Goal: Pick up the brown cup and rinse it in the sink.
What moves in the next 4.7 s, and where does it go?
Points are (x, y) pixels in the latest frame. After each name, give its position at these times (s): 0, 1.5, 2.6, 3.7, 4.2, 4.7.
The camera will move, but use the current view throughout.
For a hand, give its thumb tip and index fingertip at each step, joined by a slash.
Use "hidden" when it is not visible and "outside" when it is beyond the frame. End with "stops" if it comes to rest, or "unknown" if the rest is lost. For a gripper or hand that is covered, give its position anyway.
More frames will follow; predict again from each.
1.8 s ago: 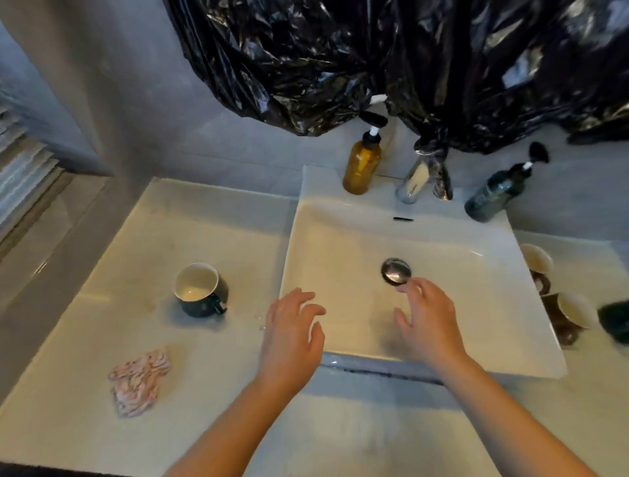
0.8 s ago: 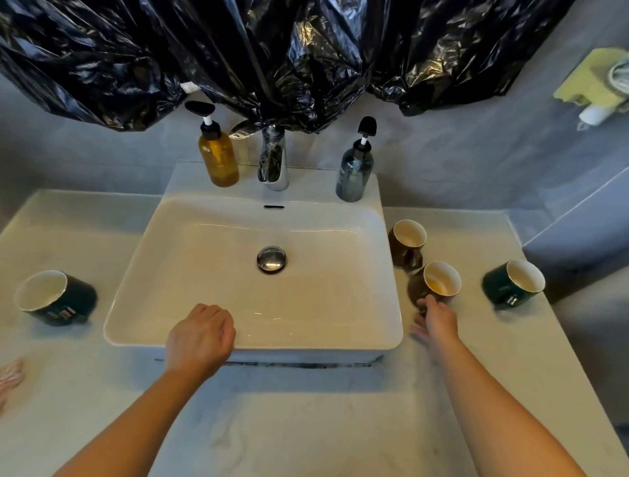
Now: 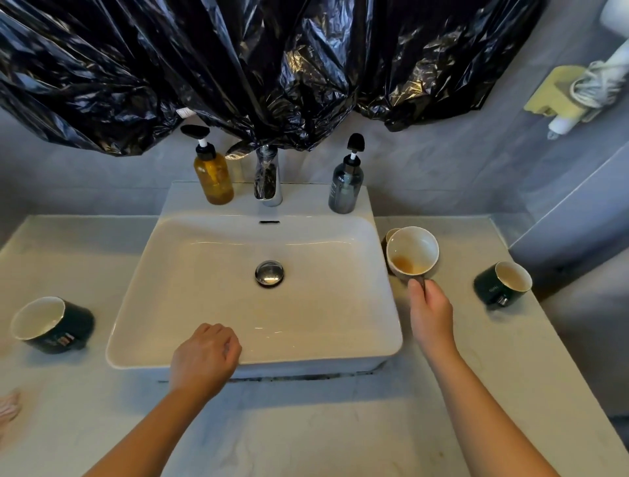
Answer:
brown cup: (412, 254) (270, 258) (268, 236) (272, 243) (268, 248) (271, 244)
left hand: (230, 338)/(229, 356) (259, 272)/(252, 243) (227, 149)/(243, 143) (234, 185)/(239, 169) (256, 265)/(274, 254) (252, 276)/(268, 266)
right hand: (412, 282)/(410, 300) (294, 290)/(293, 281) (283, 244)/(285, 256) (285, 248)/(282, 264) (281, 259)/(283, 270) (274, 244)/(286, 243)

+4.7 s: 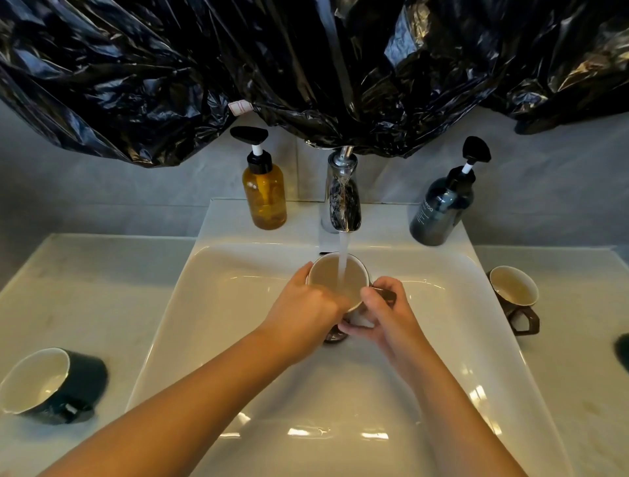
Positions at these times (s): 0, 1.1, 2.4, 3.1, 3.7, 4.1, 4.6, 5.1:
brown cup: (340, 287) (344, 306) (351, 295) (346, 296) (348, 308) (348, 298) (347, 308) (346, 309)
left hand: (313, 331)/(335, 318) (312, 319)/(343, 302) (324, 327)/(347, 321) (313, 323)/(329, 324) (311, 319)/(333, 316) (327, 327)/(336, 321) (311, 342)/(342, 320) (323, 363)/(347, 325)
right hand: (351, 292)/(363, 288) (347, 299)/(367, 267) (353, 290)/(374, 265) (350, 296)/(363, 267) (354, 301)/(354, 273) (356, 297)/(361, 270) (353, 299)/(357, 273) (356, 295)/(357, 275)

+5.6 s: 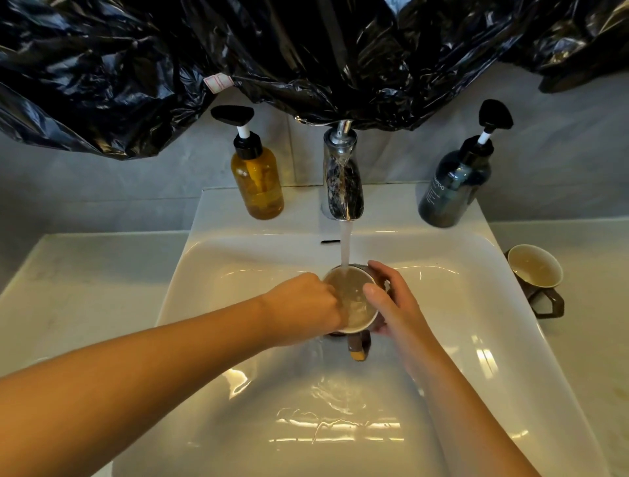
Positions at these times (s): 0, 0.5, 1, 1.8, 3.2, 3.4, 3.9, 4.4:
brown cup: (353, 299) (351, 300) (353, 297) (350, 298) (352, 291) (352, 283) (338, 280) (349, 278)
left hand: (318, 315)/(330, 314) (321, 316)/(348, 312) (313, 310)/(329, 313) (302, 317)/(311, 321) (349, 289)/(356, 276) (351, 287)/(350, 265) (321, 248)/(338, 256) (331, 240)/(355, 251)
right hand: (364, 288)/(366, 262) (357, 293)/(354, 271) (365, 288)/(358, 267) (360, 289)/(378, 259) (373, 252)/(352, 250) (367, 237)/(348, 250) (357, 233)/(332, 248) (351, 236)/(338, 241)

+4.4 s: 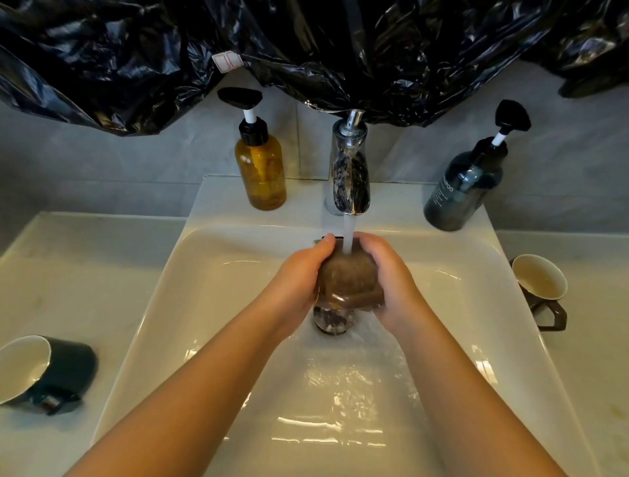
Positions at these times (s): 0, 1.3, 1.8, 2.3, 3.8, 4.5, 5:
brown cup: (349, 275) (325, 270) (337, 272) (353, 280) (341, 266) (347, 270) (357, 273)
chrome faucet lever: (326, 109) (326, 109) (326, 109) (326, 109) (326, 109) (326, 109) (324, 127)
left hand: (333, 234)/(357, 248) (304, 252)/(323, 245) (294, 252)/(303, 266) (316, 262)/(324, 266) (305, 239)/(340, 246) (291, 217)/(292, 174) (287, 180)/(308, 124)
right hand: (354, 232)/(340, 237) (358, 228)/(335, 224) (358, 237)/(339, 253) (378, 241)/(357, 255) (383, 250)/(365, 264) (349, 291)/(354, 288) (359, 289)/(370, 297)

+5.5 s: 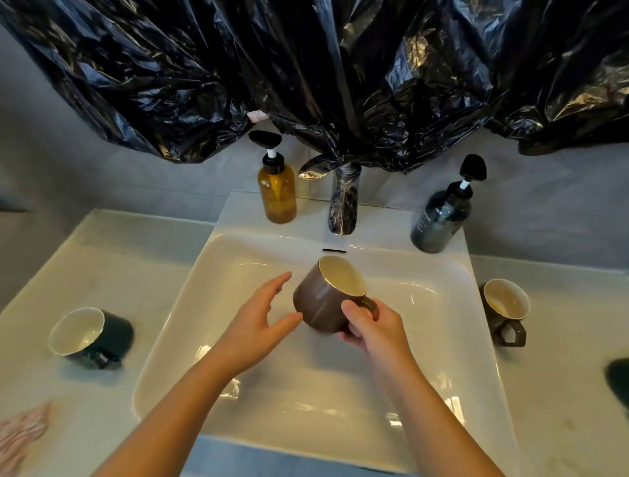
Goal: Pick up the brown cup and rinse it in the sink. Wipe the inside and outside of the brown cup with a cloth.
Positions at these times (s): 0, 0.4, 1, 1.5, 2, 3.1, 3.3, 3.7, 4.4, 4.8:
brown cup: (329, 293) (296, 324) (233, 358) (239, 339) (218, 362) (239, 413) (257, 391) (249, 386) (237, 397) (226, 405)
pink patterned cloth: (20, 439) (20, 439) (20, 439) (20, 439) (37, 424) (263, 361) (264, 361) (274, 353) (266, 373) (261, 377)
left hand: (302, 311)/(293, 269) (287, 342)/(271, 296) (234, 330)/(214, 329) (198, 341)/(194, 316) (25, 439)/(25, 414) (235, 381)/(253, 376) (199, 400)/(237, 377) (243, 432)/(276, 401) (223, 419)/(260, 411) (212, 452)/(229, 405)
right hand: (340, 303)/(341, 305) (322, 325)/(314, 348) (275, 350)/(257, 353) (265, 337)/(259, 354) (218, 369)/(223, 379) (241, 419)/(239, 431) (260, 412)/(269, 423) (250, 423)/(269, 437) (247, 436)/(249, 465) (201, 459)/(253, 443)

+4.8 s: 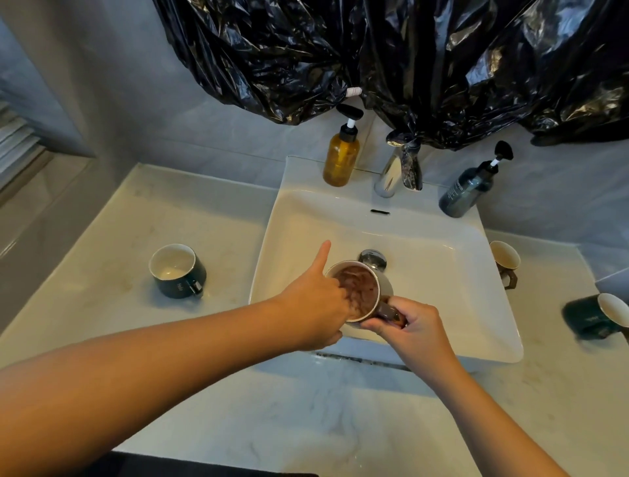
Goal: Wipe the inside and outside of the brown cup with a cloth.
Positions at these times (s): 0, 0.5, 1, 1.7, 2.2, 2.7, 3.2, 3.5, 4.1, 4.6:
brown cup: (360, 293) (364, 293) (362, 293) (360, 299) (367, 294) (370, 313) (382, 302) (379, 315) (388, 312) (411, 299)
pink patterned cloth: (357, 289) (361, 297) (351, 303) (353, 290) (361, 287) (370, 284) (379, 281) (382, 282) (388, 286) (394, 289)
left hand: (343, 328)/(341, 305) (344, 315)/(371, 281) (355, 339)/(364, 315) (369, 298)/(365, 296) (376, 298)/(371, 315) (374, 306)/(377, 318) (385, 294)/(372, 304) (384, 307)/(379, 324) (373, 324)/(369, 328) (398, 316)/(402, 310)
right hand: (357, 319)/(374, 320) (360, 320)/(377, 323) (355, 325)/(383, 331) (354, 317)/(370, 318) (363, 312)/(377, 315) (389, 285)/(402, 317) (402, 273)/(410, 303) (394, 279)/(400, 309) (408, 268)/(419, 297) (432, 258)/(448, 287)

